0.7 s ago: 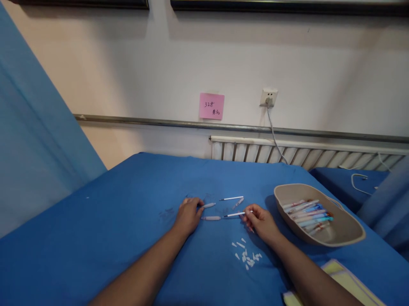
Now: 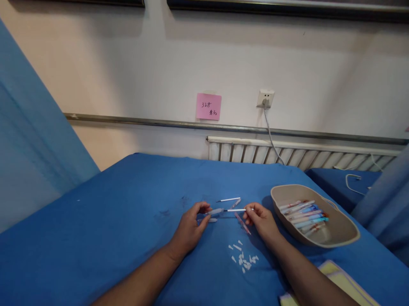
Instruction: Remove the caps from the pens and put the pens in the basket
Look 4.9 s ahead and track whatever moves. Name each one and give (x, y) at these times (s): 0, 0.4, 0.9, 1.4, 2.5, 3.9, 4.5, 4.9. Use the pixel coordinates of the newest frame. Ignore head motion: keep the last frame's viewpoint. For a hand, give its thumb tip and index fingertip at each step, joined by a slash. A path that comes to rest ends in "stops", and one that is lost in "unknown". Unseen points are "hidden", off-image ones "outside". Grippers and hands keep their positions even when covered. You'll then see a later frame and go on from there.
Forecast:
translucent grey pen grip section: (215, 212) (216, 210) (217, 210) (216, 212) (223, 224) (214, 220) stops
white pen refill: (237, 210) (238, 209) (238, 209) (235, 210) (230, 223) (215, 207) (223, 215) (226, 219)
pink pen barrel: (243, 223) (243, 223) (243, 223) (243, 223) hidden (238, 212) (246, 209) (245, 211)
left hand: (210, 216)/(210, 208) (209, 215)/(207, 206) (210, 215)/(207, 206) (211, 215)/(208, 207) (220, 228)/(222, 224) (215, 214)/(220, 215) (219, 222)/(218, 221) (220, 224)/(219, 224)
right hand: (246, 207)/(245, 212) (249, 205)/(248, 210) (248, 205)/(248, 210) (247, 207)/(245, 211) (237, 219)/(232, 227) (240, 214)/(238, 214) (252, 206)/(252, 209) (251, 206)/(251, 211)

